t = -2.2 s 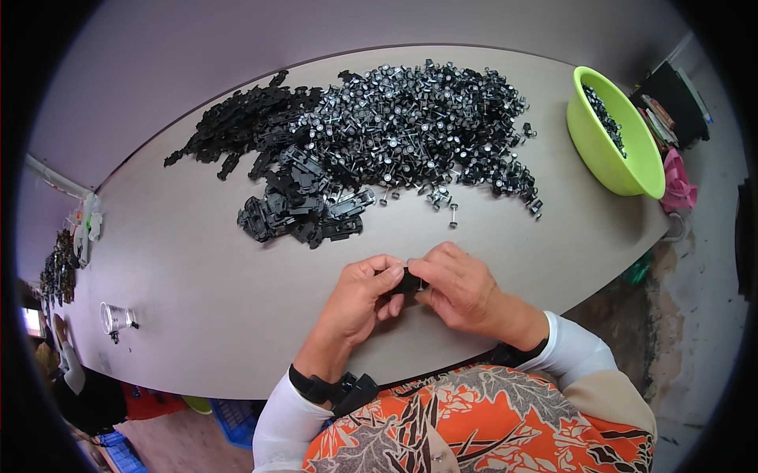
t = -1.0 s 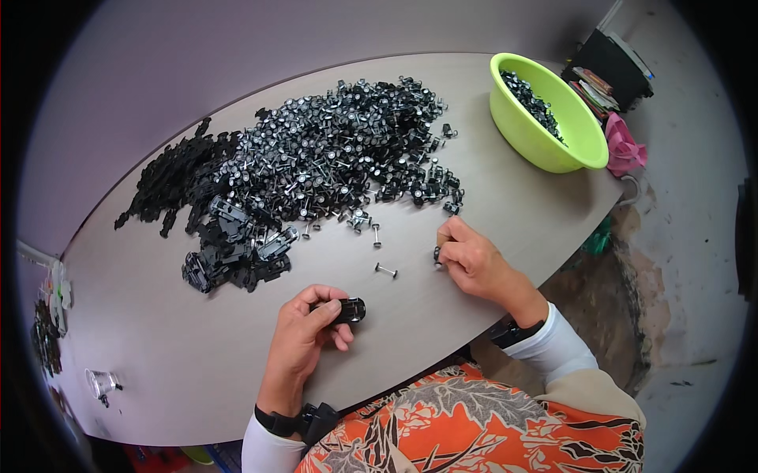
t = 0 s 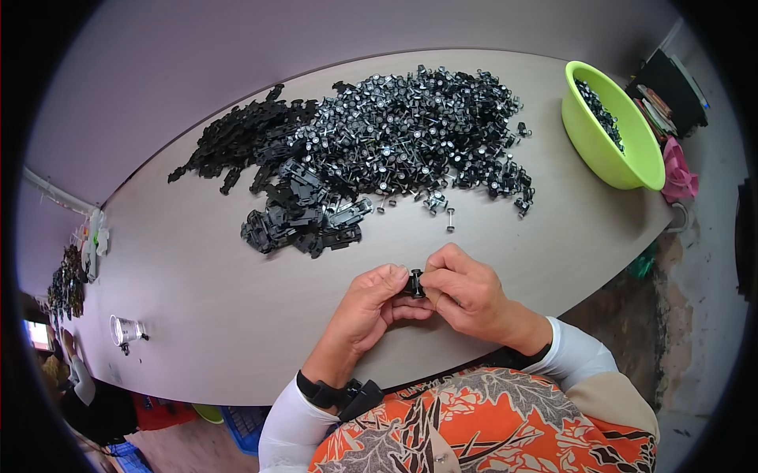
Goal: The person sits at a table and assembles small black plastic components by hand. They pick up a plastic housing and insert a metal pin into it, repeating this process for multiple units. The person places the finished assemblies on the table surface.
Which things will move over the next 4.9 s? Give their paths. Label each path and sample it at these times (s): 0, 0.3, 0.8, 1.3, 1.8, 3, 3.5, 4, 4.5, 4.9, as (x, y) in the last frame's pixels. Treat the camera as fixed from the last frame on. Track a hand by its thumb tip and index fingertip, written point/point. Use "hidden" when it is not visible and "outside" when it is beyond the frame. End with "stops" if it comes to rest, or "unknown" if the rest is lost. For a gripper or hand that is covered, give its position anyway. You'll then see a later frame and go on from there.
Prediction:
black plastic chassis: (407, 285) (410, 285) (386, 312) (280, 426) hidden hidden hidden hidden hidden hidden
small motor with wheels: hidden hidden hidden hidden hidden hidden hidden hidden (492, 238) (466, 251)
metal axle with wheels: (456, 254) (456, 254) (456, 254) (455, 253) (453, 252) (431, 283) (440, 301) (431, 289) (438, 289) (440, 287)
left hand: (400, 266)/(413, 280) (402, 271)/(414, 285) (403, 316)/(389, 317) (286, 432)/(277, 428) (337, 256)/(331, 247) (424, 275)/(421, 277) (423, 275)/(427, 287) (422, 275)/(422, 281) (420, 276)/(428, 272) (423, 276)/(429, 269)
right hand: (431, 291)/(426, 285) (431, 289)/(424, 288) (411, 333)/(392, 320) (466, 262)/(458, 258) (459, 262)/(456, 251) (444, 291)/(435, 275) (444, 310)/(439, 298) (494, 233)/(491, 223) (515, 233)/(508, 223) (473, 256)/(473, 250)

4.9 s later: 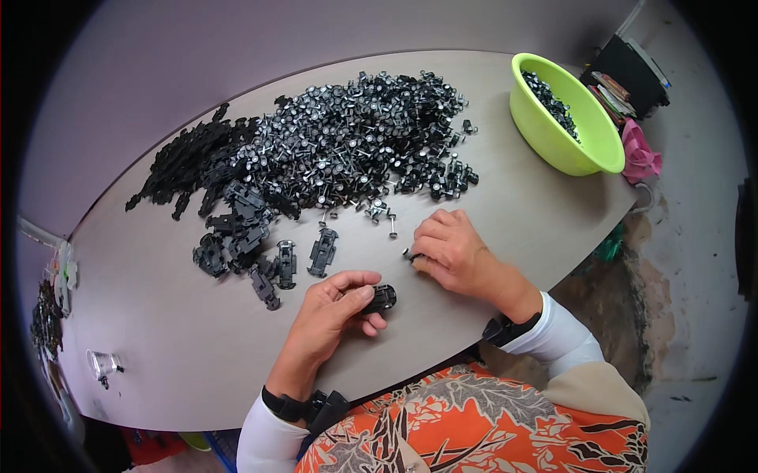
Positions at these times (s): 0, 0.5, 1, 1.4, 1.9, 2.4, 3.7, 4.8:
black plastic chassis: (377, 299) (376, 293) (370, 294) (375, 302) (334, 343) (280, 446) hidden hidden
black plastic chassis: (322, 252) (322, 252) (322, 252) (322, 252) (322, 252) (322, 252) (368, 285) (374, 291)
small motor with wheels: (413, 257) (405, 275) (377, 290) (382, 299) hidden hidden hidden hidden
small motor with wheels: (447, 234) (436, 238) (436, 238) (436, 238) (436, 238) (436, 238) (436, 238) (386, 286)
metal axle with wheels: (392, 226) (392, 226) (392, 226) (392, 226) (392, 226) hidden (385, 281) hidden
left hand: (369, 288)/(377, 280) (356, 273)/(380, 274) (358, 282)/(370, 289) (368, 288)/(368, 306) (352, 346)/(332, 349) (279, 455)/(271, 458) (364, 271)/(372, 273) (360, 264)/(391, 271)
right hand: (421, 261)/(420, 255) (418, 281)/(417, 278) (390, 296)/(383, 292) (396, 307)/(388, 305) (370, 352)/(354, 349) (393, 242)/(390, 227) (391, 289)/(378, 271) (404, 295)/(393, 291)

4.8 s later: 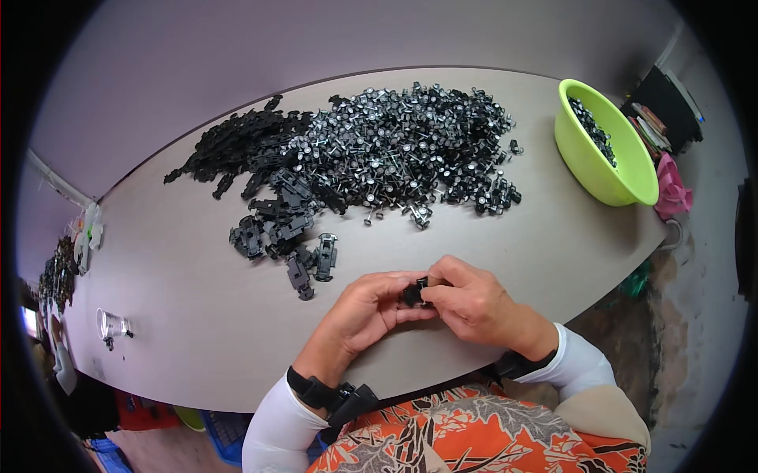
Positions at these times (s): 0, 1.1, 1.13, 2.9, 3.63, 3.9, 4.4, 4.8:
black plastic chassis: (412, 293) (284, 412) (277, 420) hidden hidden hidden hidden hidden
black plastic chassis: hidden hidden hidden (341, 241) (310, 238) (388, 274) (416, 305) (416, 317)
metal axle with wheels: hidden hidden hidden (457, 320) (423, 315) (446, 289) (431, 302) (431, 316)
left hand: (402, 266)/(430, 277) (287, 407)/(271, 411) (276, 419)/(261, 422) (338, 253)/(335, 231) (317, 244)/(305, 231) (389, 280)/(384, 266) (410, 289)/(413, 296) (413, 292)/(417, 302)
right hand: (440, 302)/(431, 296) (430, 222)/(421, 217) (429, 220)/(422, 217) (467, 322)/(460, 311) (433, 318)/(426, 309) (447, 295)/(442, 278) (440, 310)/(427, 293) (436, 320)/(422, 304)

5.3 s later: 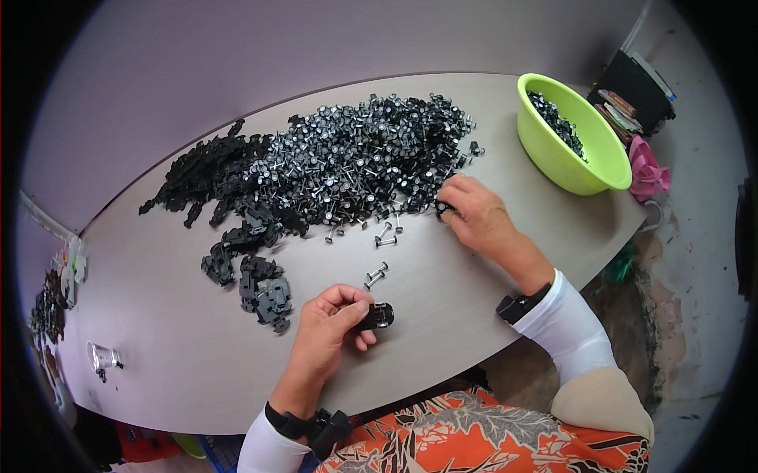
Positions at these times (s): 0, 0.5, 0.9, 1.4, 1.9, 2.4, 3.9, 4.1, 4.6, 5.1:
black plastic chassis: (372, 316) (379, 323) (380, 322) (388, 318) (392, 313) (372, 321) (276, 457) hidden hidden hidden
small motor with wheels: (443, 209) (453, 259) (471, 268) (455, 283) (427, 299) (382, 320) hidden hidden hidden hidden
metal axle with wheels: (385, 315) (391, 321) (393, 319) (403, 316) (409, 311) hidden hidden hidden hidden hidden
left hand: (364, 303)/(368, 302) (370, 307)/(376, 310) (370, 307)/(380, 307) (371, 305)/(386, 304) (366, 300)/(390, 302) (361, 307)/(377, 315) (283, 460)/(267, 462) (261, 454)/(256, 454) (281, 291)/(272, 284) (314, 314)/(316, 292)
right hand: (450, 212)/(444, 205) (459, 252)/(457, 244) (487, 256)/(484, 248) (469, 275)/(465, 274) (448, 304)/(436, 299) (394, 331)/(401, 329) (373, 277)/(382, 267) (376, 274)/(378, 267) (370, 282)/(372, 271) (372, 317)/(368, 309)

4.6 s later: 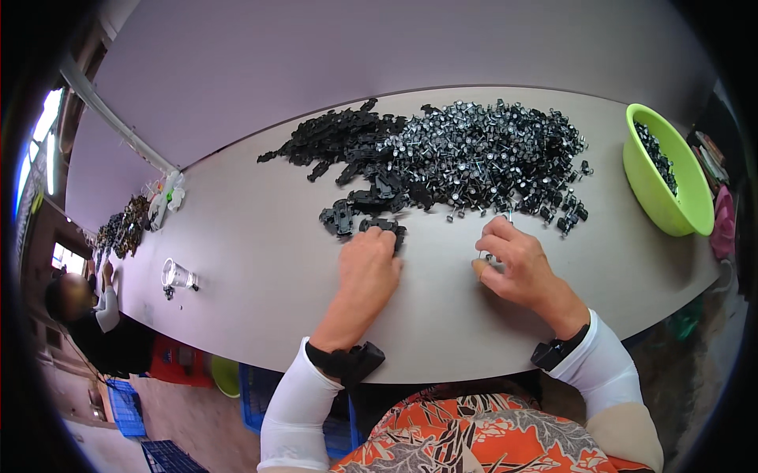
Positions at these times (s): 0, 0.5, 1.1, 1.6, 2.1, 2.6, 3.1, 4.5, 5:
black plastic chassis: hidden (434, 274) (457, 295) (470, 300) (466, 295) (467, 295) (456, 301) (461, 310) (432, 328)
small motor with wheels: (524, 255) (524, 255) (524, 255) (524, 255) (528, 287) (529, 289) (464, 300) (467, 310) hidden
left hand: (396, 254)/(389, 246) (422, 281)/(429, 262) (459, 292)/(460, 289) (464, 296)/(465, 297) (459, 280)/(469, 286) (455, 271)/(471, 286) (446, 274)/(474, 290) (448, 298)/(455, 311) (446, 333)/(433, 332)
right hand: (482, 264)/(486, 254) (472, 297)/(472, 288) (477, 302)/(462, 284) (500, 293)/(493, 272) (536, 286)/(538, 285) (535, 290)/(532, 286) (478, 315)/(476, 305) (478, 314)/(468, 306) (458, 345)/(440, 332)

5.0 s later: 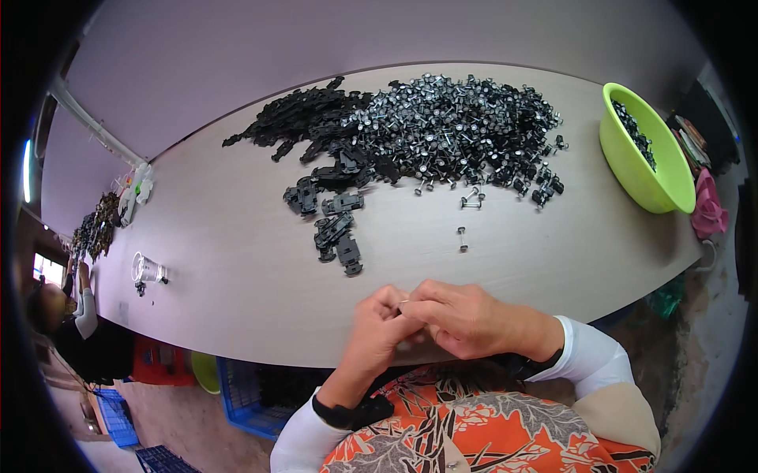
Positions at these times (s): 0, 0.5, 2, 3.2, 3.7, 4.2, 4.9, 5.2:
black plastic chassis: (404, 307) (300, 384) (405, 301) (399, 309) (400, 313) (396, 316) (339, 308) (372, 312)
small motor with wheels: hidden hidden hidden hidden hidden hidden (393, 325) (402, 305)
metal axle with wheels: hidden hidden hidden hidden hidden hidden (348, 302) (385, 307)
left hand: (419, 312)/(405, 311) (298, 389)/(283, 390) (390, 318)/(388, 298) (365, 295)/(378, 312) (373, 307)/(379, 321) (379, 306)/(372, 325) (324, 311)/(316, 325) (368, 315)/(353, 324)
right hand: (433, 324)/(412, 311) (472, 252)/(466, 228) (426, 301)/(414, 290) (416, 297)/(410, 292) (412, 298)/(409, 293) (410, 307)/(407, 302) (408, 332)/(411, 321) (417, 314)/(411, 309)

